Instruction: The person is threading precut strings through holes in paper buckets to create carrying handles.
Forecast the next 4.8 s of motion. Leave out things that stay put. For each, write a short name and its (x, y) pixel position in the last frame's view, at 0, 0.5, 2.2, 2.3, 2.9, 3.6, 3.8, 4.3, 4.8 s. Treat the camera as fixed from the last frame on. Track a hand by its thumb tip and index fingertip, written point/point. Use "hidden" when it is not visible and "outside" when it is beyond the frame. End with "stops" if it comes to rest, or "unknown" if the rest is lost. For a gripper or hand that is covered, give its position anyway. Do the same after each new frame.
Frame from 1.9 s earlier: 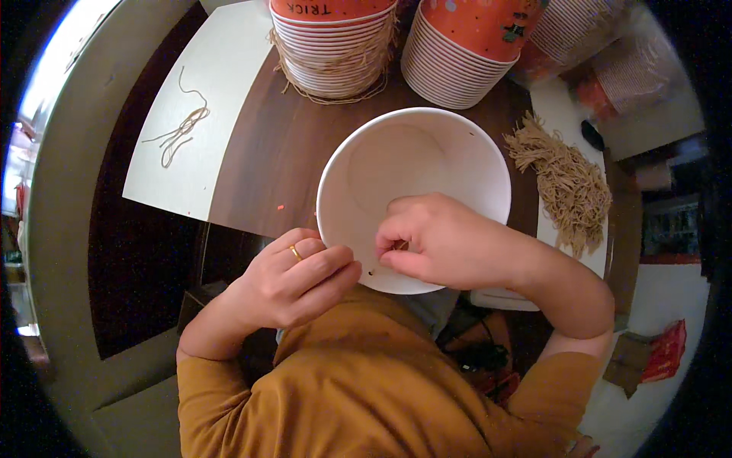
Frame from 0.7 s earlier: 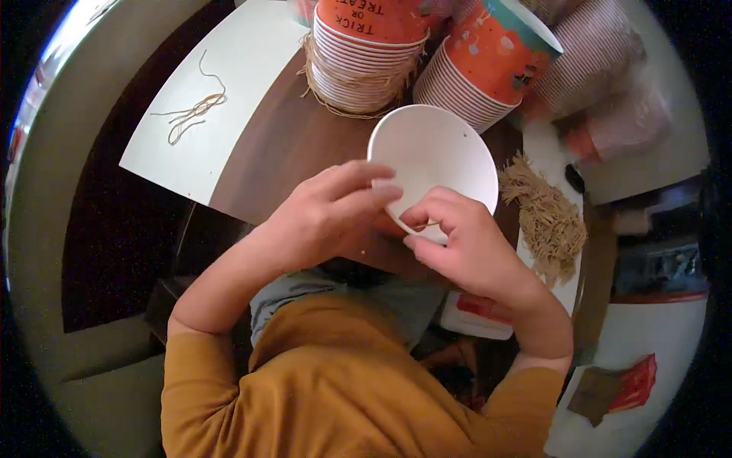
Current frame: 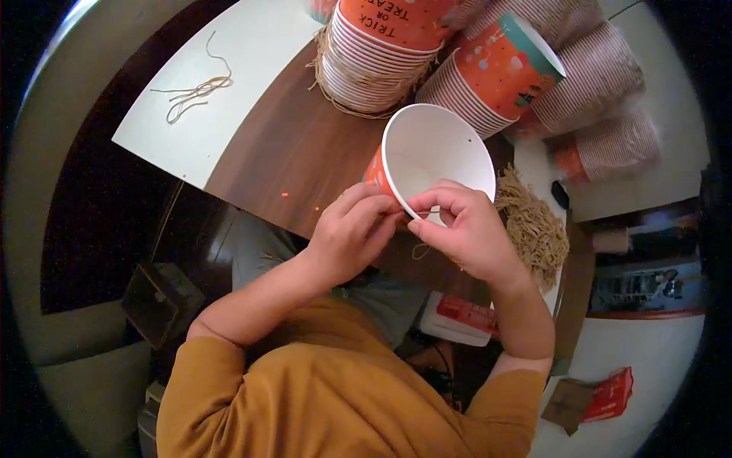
orange paper bucket with white inside: (435, 167) (446, 163) (445, 173) (445, 173) (450, 173) (452, 181) (453, 178) (445, 177) (442, 176)
piece of tan twine: (420, 235) (405, 218) (412, 226) (412, 226) (411, 224) (418, 239) (411, 231) (396, 206) (394, 208)
left hand: (396, 215)/(392, 205) (380, 245)/(377, 243) (397, 232)/(399, 232) (398, 233)/(400, 233) (398, 222)/(397, 219) (403, 229)/(403, 226) (399, 230)/(396, 225) (384, 212)/(387, 201) (381, 208)/(381, 197)
right hand: (418, 228)/(412, 209) (433, 222)/(453, 200) (405, 242)/(400, 236) (405, 243)/(401, 237) (409, 252)/(421, 247) (437, 251)/(444, 247) (434, 239)/(438, 232) (408, 203)/(400, 191) (402, 216)/(407, 202)

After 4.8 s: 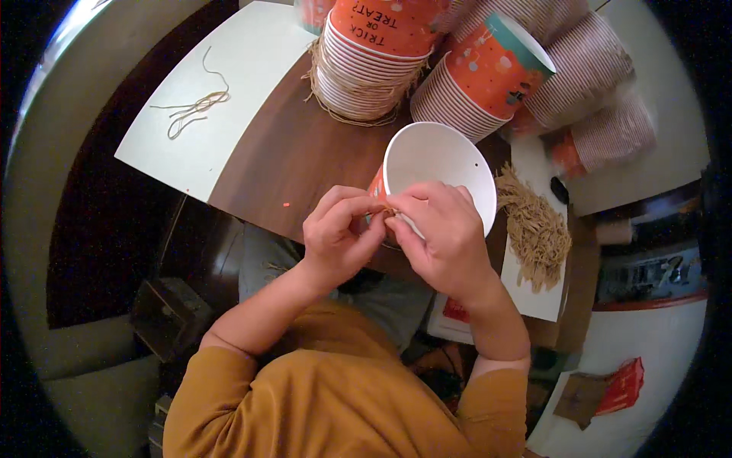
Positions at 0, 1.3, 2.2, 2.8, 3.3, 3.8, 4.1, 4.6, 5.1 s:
piece of tan twine: (391, 212) (385, 203) (384, 204) (385, 208) (396, 214) (394, 210) (391, 214) (379, 228) (387, 234)
left hand: (379, 213)/(378, 202) (371, 209)/(374, 199) (370, 212)/(372, 202) (375, 211)/(376, 207) (387, 212)/(386, 208) (386, 218)/(386, 203) (382, 223)/(380, 214) (367, 239)/(362, 235) (370, 244)/(365, 242)
right hand: (399, 219)/(403, 205) (396, 207)/(406, 202) (390, 212)/(396, 202) (395, 215)/(398, 206) (404, 217)/(405, 213) (402, 211)/(403, 207) (400, 219)/(399, 211) (402, 227)/(403, 219) (410, 236)/(410, 225)

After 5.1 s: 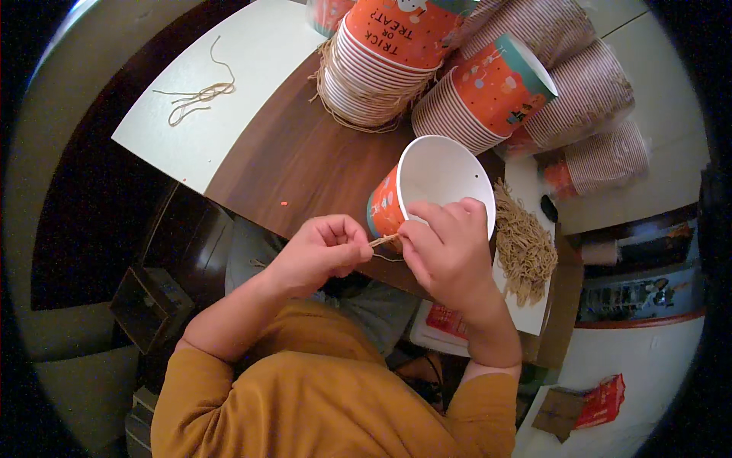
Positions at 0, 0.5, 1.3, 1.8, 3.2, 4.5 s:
orange paper bucket with white inside: (435, 192) (431, 191) (378, 166) (377, 161) (392, 164) (376, 189)
piece of tan twine: (384, 240) (389, 250) (384, 246) (384, 236) (390, 270) (386, 172)
left hand: (367, 249)/(361, 246) (368, 262)/(368, 268) (366, 243)/(373, 246) (378, 242)/(376, 237) (364, 319)/(363, 319) (316, 186)/(311, 209)
right hand: (406, 243)/(408, 232) (405, 257)/(391, 247) (401, 231)/(391, 234) (393, 237)/(391, 238) (410, 234)/(413, 228) (458, 161)/(467, 144)

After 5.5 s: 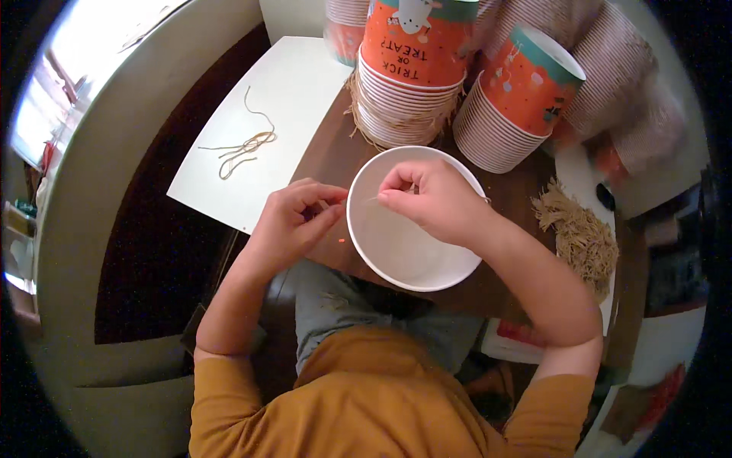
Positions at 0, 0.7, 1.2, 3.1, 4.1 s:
orange paper bucket with white inside: (414, 219) (416, 220) (419, 234) (468, 256) (471, 216)
piece of tan twine: (375, 199) (364, 201) (366, 229) (428, 313) (431, 273)
left hand: (339, 210)/(343, 198) (345, 211)/(349, 197) (334, 225)/(338, 228) (407, 307)/(417, 303) (422, 273)/(422, 275)
right hand: (383, 197)/(387, 201) (372, 198)/(377, 201) (390, 221)/(389, 212) (432, 328)/(434, 320) (445, 286)/(438, 284)

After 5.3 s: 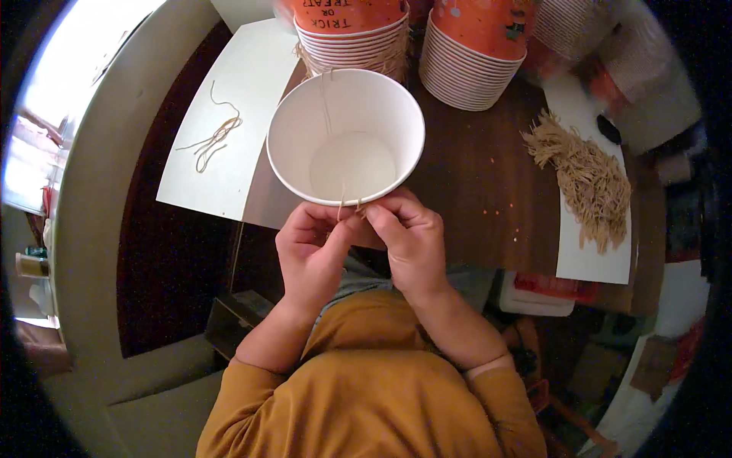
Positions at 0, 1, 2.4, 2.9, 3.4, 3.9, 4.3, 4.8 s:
orange paper bucket with white inside: (345, 140) (344, 143) (331, 144) (325, 141) (319, 143) (321, 141) (234, 71) outside
piece of tan twine: (344, 204) (342, 207) (318, 229) (325, 226) (300, 206) (285, 241) (323, 145) hidden
left hand: (354, 218)/(346, 214) (347, 222)/(341, 216) (337, 241)/(331, 238) (347, 250)/(344, 242) (324, 264)/(323, 264) (278, 240)/(289, 239) (174, 128)/(213, 81) unknown
right hand: (370, 208)/(363, 208) (361, 222)/(361, 214) (368, 203)/(360, 203) (370, 231)/(360, 207) (375, 216)/(364, 200) (377, 108)/(386, 85) (351, 34)/outside outside

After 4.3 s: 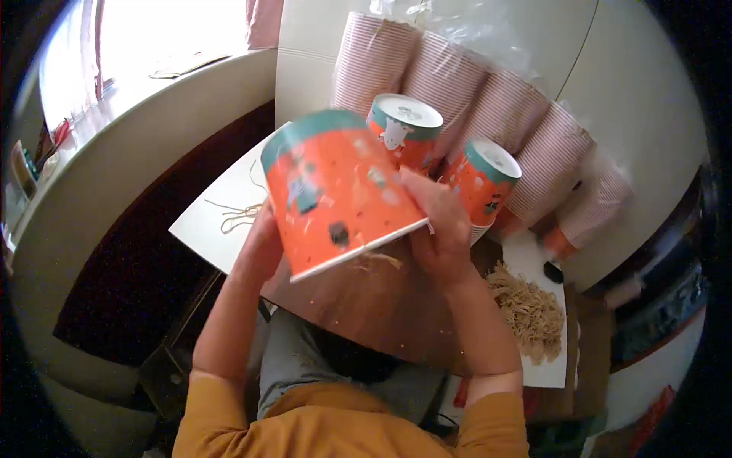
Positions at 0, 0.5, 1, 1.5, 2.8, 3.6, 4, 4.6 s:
orange paper bucket with white inside: (340, 192) (412, 86) (393, 137) stops
orange paper bucket with white inside: (482, 181) (482, 181) (481, 176) (498, 159) (427, 288) stops
left hand: (269, 199)/(290, 176) (397, 102)/(365, 31) (386, 162)/(357, 115) (417, 237)/(417, 200) (384, 333)/(403, 323) (370, 313)/(385, 301) (371, 318)/(382, 309) (376, 309)/(388, 300)
right hand: (412, 206)/(412, 171) (435, 108)/(445, 79) (450, 174)/(465, 161) (513, 146)/(525, 136) (514, 306)/(515, 305) (508, 287)/(512, 285) (501, 287)/(500, 277) (530, 250)/(529, 253)

